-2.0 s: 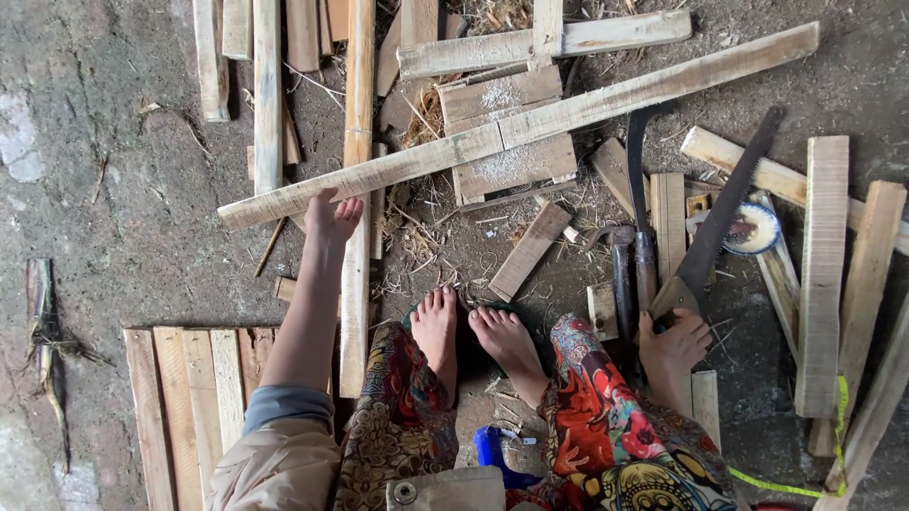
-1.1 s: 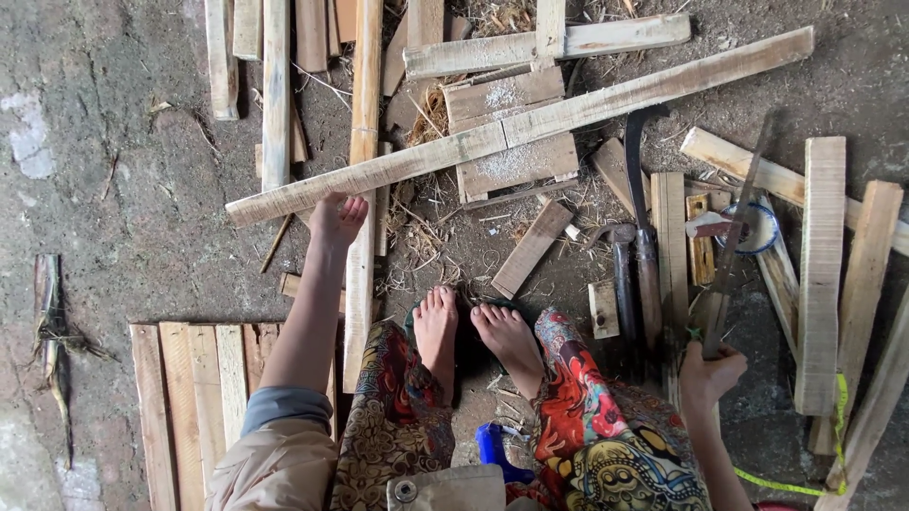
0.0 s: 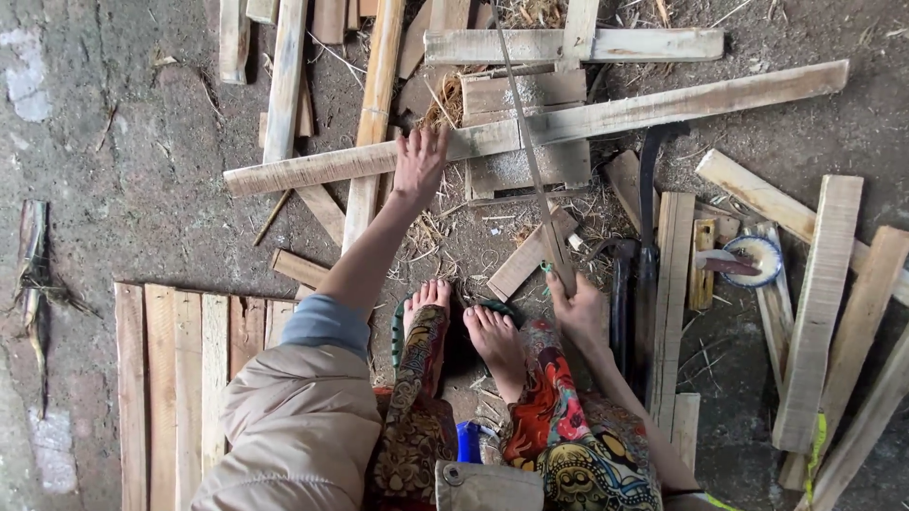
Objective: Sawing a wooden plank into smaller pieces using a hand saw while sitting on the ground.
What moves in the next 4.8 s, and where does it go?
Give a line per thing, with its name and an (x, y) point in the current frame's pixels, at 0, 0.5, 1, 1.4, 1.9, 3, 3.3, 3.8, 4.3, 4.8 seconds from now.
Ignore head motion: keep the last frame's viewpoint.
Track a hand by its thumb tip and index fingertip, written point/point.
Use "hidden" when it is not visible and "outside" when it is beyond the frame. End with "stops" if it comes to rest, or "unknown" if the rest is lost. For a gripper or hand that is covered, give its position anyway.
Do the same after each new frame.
hand saw: (534, 168) (530, 173) (524, 152) (526, 148) (531, 174) (525, 155) (525, 138) (521, 142) (533, 183) (525, 163)
left hand: (429, 167)/(445, 127) (447, 160)/(461, 128) (454, 155)/(455, 127) (457, 148)/(459, 128) (451, 152)/(459, 133) (458, 142)/(454, 135) (460, 148)/(458, 140) (442, 163)/(445, 144) (418, 158)/(415, 154) (420, 161)/(417, 158)
right hand: (543, 278)/(551, 298) (547, 287)/(541, 302) (529, 242)/(535, 260) (534, 258)/(542, 281) (546, 288)/(551, 306) (540, 258)/(543, 279) (527, 221)/(529, 236) (521, 220)/(531, 228) (543, 294)/(555, 309) (541, 264)/(548, 283)

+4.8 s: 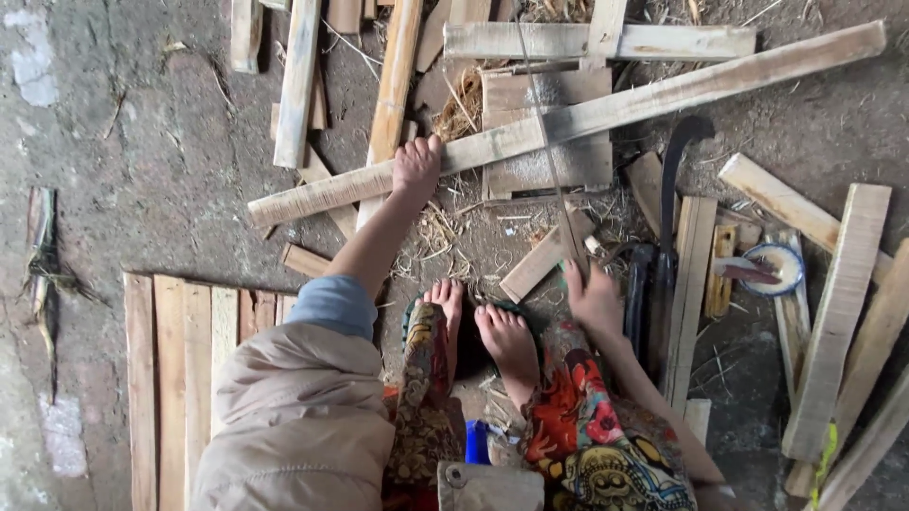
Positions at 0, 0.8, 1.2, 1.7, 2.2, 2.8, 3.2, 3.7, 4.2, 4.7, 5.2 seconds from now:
long wooden plank: (562, 124) (563, 115) (563, 113) (565, 114) (571, 111) (568, 110) (564, 105) (563, 115) (564, 106) (566, 113) (566, 119)
hand saw: (548, 156) (554, 166) (558, 178) (556, 166) (557, 160) (559, 177) (545, 133) (554, 162) (546, 145) stops
left hand: (435, 150)/(432, 147) (429, 151)/(431, 145) (431, 154)/(430, 149) (429, 156)/(430, 148) (426, 161)/(431, 148) (426, 167)/(432, 145) (419, 159)/(424, 143) (432, 170)/(431, 149) stops
right hand: (561, 263)/(567, 282) (562, 286)/(570, 305) (583, 304)/(594, 327) (568, 293)/(577, 302) (571, 276)/(582, 295) (576, 307)/(589, 320) (547, 210)/(557, 227) (562, 279)/(569, 293) (562, 245)/(563, 274) (556, 250)/(564, 278) (551, 253)/(562, 276)

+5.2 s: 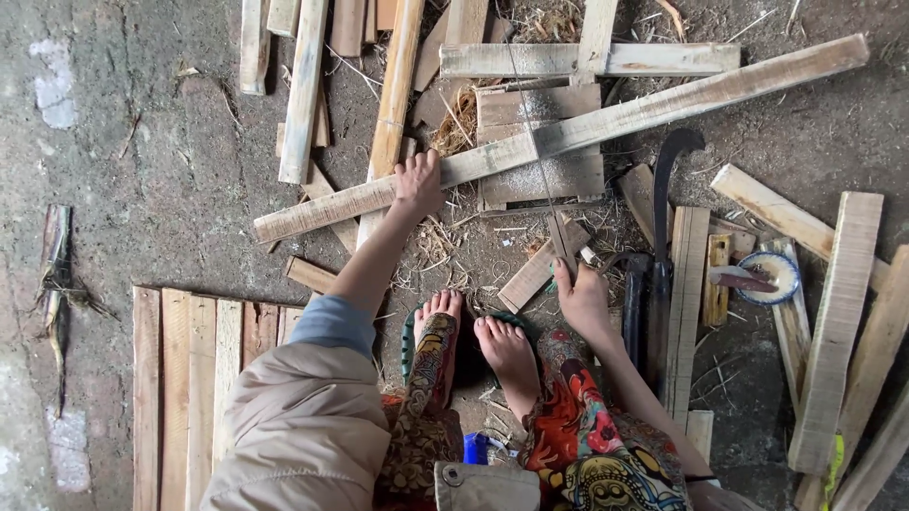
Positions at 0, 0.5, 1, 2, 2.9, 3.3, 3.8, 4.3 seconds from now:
hand saw: (541, 168) (543, 175) (539, 169) (546, 203) (533, 166) (536, 177) (542, 196) (541, 197)
left hand: (427, 189)/(435, 165) (459, 182)/(461, 154) (458, 180)/(463, 151) (459, 167)/(461, 150) (453, 168)/(457, 148) stops
right hand: (546, 266)/(558, 288) (554, 287)/(567, 313) (545, 267)/(555, 291) (562, 326)/(569, 340) (537, 250)/(548, 270) (540, 284)/(552, 300) (558, 318)/(566, 338) (559, 316)/(566, 334)

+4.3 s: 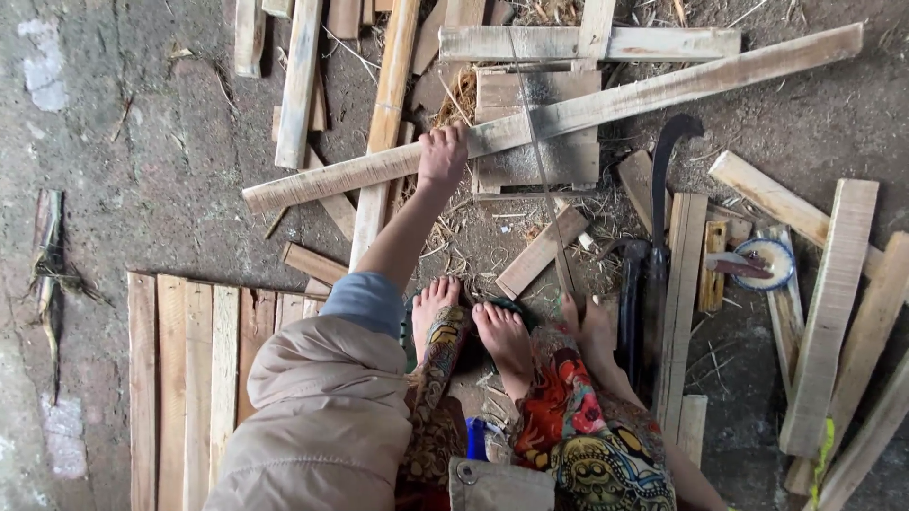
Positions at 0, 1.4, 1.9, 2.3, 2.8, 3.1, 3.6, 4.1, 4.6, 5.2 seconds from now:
hand saw: (544, 179) (533, 140) (532, 138) (548, 181) (542, 164) (546, 178) (547, 181) (552, 189) (537, 142) (549, 193)
left hand: (457, 144)/(455, 128) (458, 156)/(461, 133) (475, 158)/(478, 128) (479, 152)/(478, 131) stops
right hand: (561, 298)/(568, 317) (530, 214)/(531, 238) (530, 211)/(539, 231) (566, 304)/(571, 321) (545, 255)/(552, 280) (555, 293)/(561, 315) (565, 298)/(575, 322) (571, 309)/(583, 326) (538, 211)/(545, 238) (566, 313)/(572, 329)

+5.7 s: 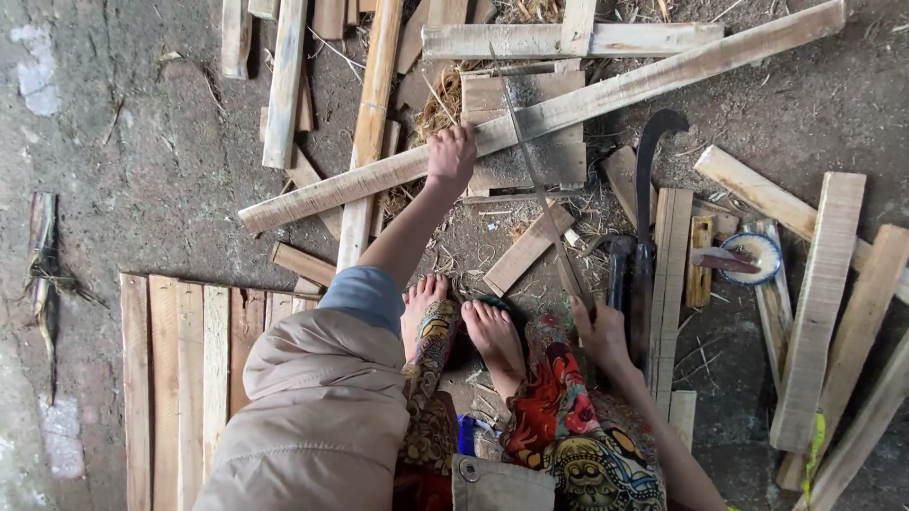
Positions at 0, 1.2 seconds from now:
hand saw: (538, 185) (557, 183)
right hand: (571, 298)/(577, 325) (576, 318)/(576, 337)

